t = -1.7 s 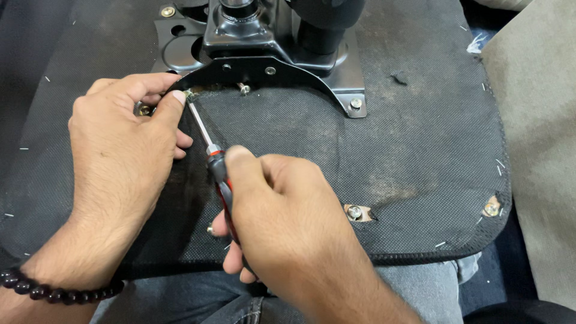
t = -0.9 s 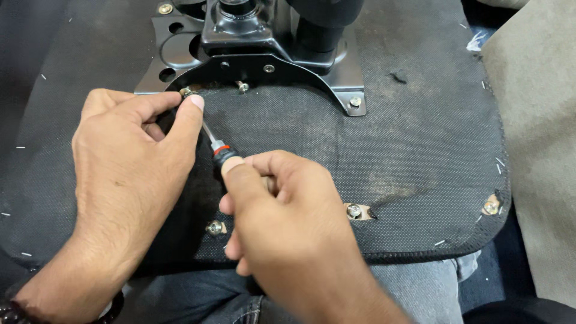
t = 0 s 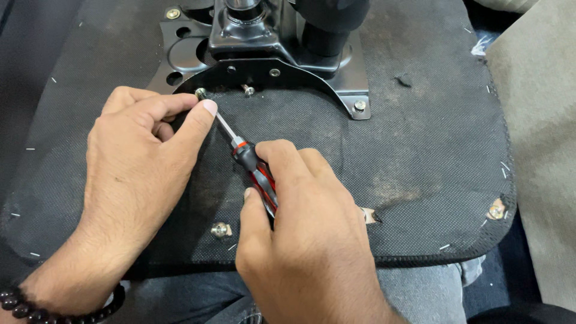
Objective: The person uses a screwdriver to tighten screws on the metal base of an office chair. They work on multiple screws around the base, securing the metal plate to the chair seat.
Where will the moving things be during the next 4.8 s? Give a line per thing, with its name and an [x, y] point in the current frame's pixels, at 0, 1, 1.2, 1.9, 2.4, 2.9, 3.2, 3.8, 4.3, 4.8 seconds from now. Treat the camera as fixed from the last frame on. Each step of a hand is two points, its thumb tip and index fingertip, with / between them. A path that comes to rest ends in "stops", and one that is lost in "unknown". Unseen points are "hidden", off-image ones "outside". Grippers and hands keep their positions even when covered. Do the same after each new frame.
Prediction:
black and red screwdriver: [249, 162] [247, 165] [245, 159] [245, 164] [246, 172] [236, 161] [240, 166] [231, 162] [232, 174] [237, 166]
left hand: [210, 110]/[196, 106] [205, 107]/[190, 101] [205, 107]/[189, 99] [207, 106]/[188, 104] [207, 104]/[194, 105] [206, 106]/[195, 101] [206, 101]/[202, 100] [191, 99]/[179, 101] [224, 114]/[203, 107] [224, 114]/[203, 123]
right hand: [256, 199]/[263, 159] [230, 180]/[259, 182] [241, 177]/[247, 207] [239, 182]/[263, 198] [250, 146]/[225, 189] [232, 182]/[240, 233] [258, 147]/[223, 170] [225, 157]/[209, 205] [226, 161]/[226, 224] [230, 183]/[247, 211]

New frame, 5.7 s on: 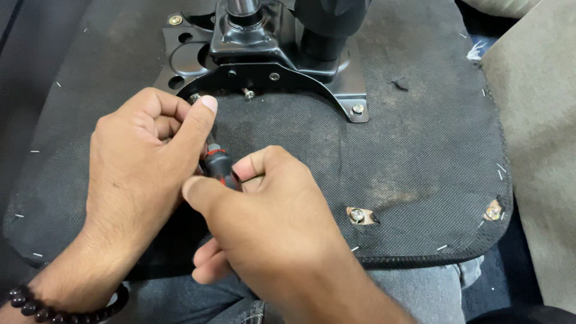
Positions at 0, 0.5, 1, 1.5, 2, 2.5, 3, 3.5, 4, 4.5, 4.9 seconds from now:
black and red screwdriver: [221, 169] [232, 168] [229, 179] [236, 167] [232, 177] [236, 162] [226, 160] [236, 166] [226, 171] [234, 163] [235, 159]
left hand: [211, 101]/[203, 127] [210, 100]/[204, 159] [213, 100]/[212, 159] [202, 96]/[211, 148] [207, 102]/[209, 156] [218, 119]/[212, 158] [209, 110]/[207, 157] [211, 110]/[209, 146] [210, 115]/[205, 156] [223, 123]/[210, 131] [213, 113]/[202, 134]
right hand: [200, 181]/[228, 194] [238, 146]/[214, 164] [206, 162]/[202, 194] [241, 151]/[219, 161] [212, 160]/[202, 214] [228, 179]/[230, 198] [228, 166]/[222, 210] [247, 132]/[225, 160] [244, 165]/[217, 191] [236, 166]/[225, 205] [235, 171]/[240, 219]

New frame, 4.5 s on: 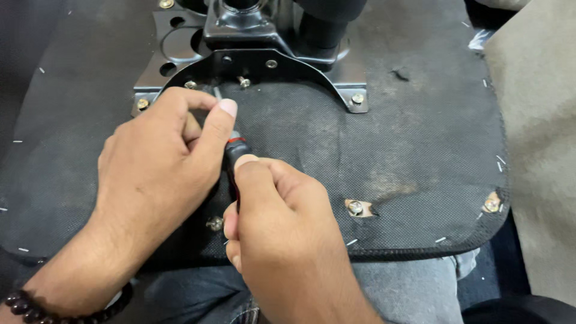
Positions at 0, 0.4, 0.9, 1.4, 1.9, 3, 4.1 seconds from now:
black and red screwdriver: [239, 154] [241, 150] [254, 154] [254, 153] [255, 156] [240, 161] [243, 159]
left hand: [227, 111]/[213, 119] [217, 100]/[204, 123] [212, 94]/[196, 107] [231, 110]/[201, 152] [233, 111]/[200, 148] [224, 102]/[208, 136] [223, 107]/[206, 95]
right hand: [242, 157]/[229, 197] [241, 162]/[246, 212] [238, 158]/[253, 171] [241, 165]/[262, 199] [245, 170]/[262, 198] [218, 192]/[242, 187] [234, 177]/[258, 183]

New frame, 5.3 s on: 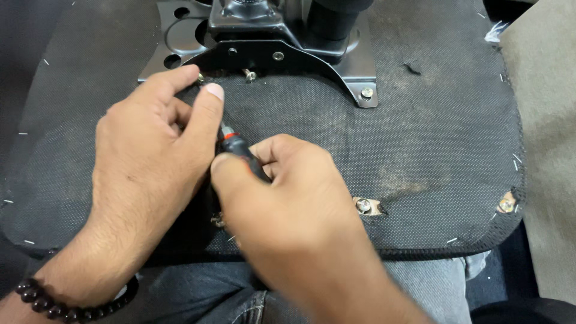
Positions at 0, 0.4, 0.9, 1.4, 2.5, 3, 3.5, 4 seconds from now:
black and red screwdriver: [239, 151] [230, 145] [231, 161] [215, 166] [220, 170] [227, 145] [232, 160] [246, 152]
small metal screw: [200, 77] [191, 78] stops
left hand: [214, 92]/[199, 77] [207, 87]/[199, 109] [208, 87]/[202, 134] [191, 85]/[182, 104] [199, 92]/[194, 110] [202, 93]/[195, 114] [200, 89]/[192, 107] [200, 95]/[193, 108]
right hand: [218, 162]/[230, 178] [218, 150]/[223, 178] [237, 127]/[212, 189] [232, 152]/[183, 186] [227, 141]/[177, 166] [227, 147]/[207, 171] [240, 144]/[207, 188] [243, 182]/[261, 162]

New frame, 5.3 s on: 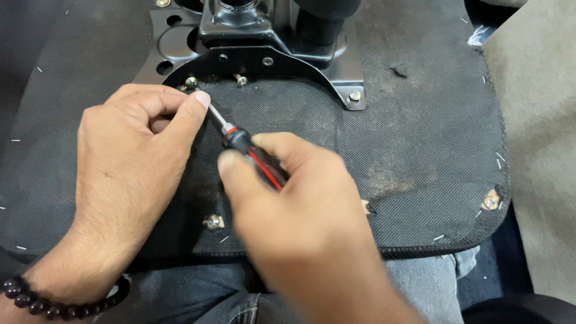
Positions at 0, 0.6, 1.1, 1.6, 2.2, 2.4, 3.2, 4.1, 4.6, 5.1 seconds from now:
black and red screwdriver: [248, 150] [246, 135] [264, 136] [260, 133] [251, 135] [250, 149] [253, 133] [249, 124] [262, 134] [254, 124]
right hand: [230, 159]/[241, 162] [254, 143]/[248, 179] [259, 152]/[266, 113] [256, 150]/[257, 170] [258, 117]/[254, 143] [245, 115]/[246, 157] [298, 122]/[246, 140] [240, 113]/[250, 159] [279, 131]/[264, 161] [276, 127]/[273, 149]

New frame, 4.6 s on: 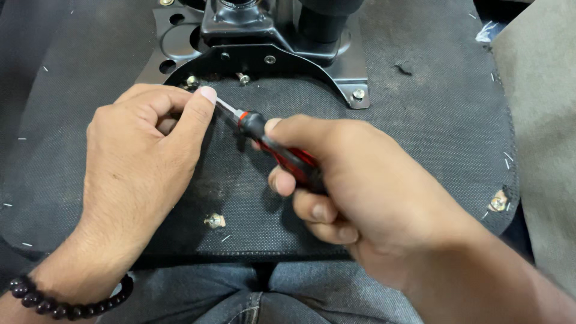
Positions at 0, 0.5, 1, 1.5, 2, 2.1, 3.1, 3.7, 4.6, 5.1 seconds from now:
black and red screwdriver: [263, 135] [255, 125] [270, 123] [247, 148] [232, 140] [244, 158] [232, 136] [236, 130] [240, 162] [248, 161]
small metal screw: [192, 81] [189, 83] [185, 84] [183, 89] [187, 87] [186, 88] [184, 85] [188, 84] [183, 90] [184, 90]
left hand: [207, 95]/[203, 115] [210, 97]/[203, 115] [207, 96]/[205, 116] [204, 95]/[203, 121] [207, 95]/[203, 122] [207, 96]/[202, 125] [206, 98]/[200, 127] [210, 96]/[205, 120] [204, 98]/[199, 129] [205, 102]/[206, 126]
right hand: [279, 132]/[266, 161] [277, 128]/[274, 149] [267, 137]/[266, 117] [251, 128]/[238, 149] [236, 136]/[229, 162] [243, 130]/[228, 161] [247, 149]/[254, 175] [245, 135]/[251, 163] [241, 115]/[221, 161] [245, 186]/[267, 155]

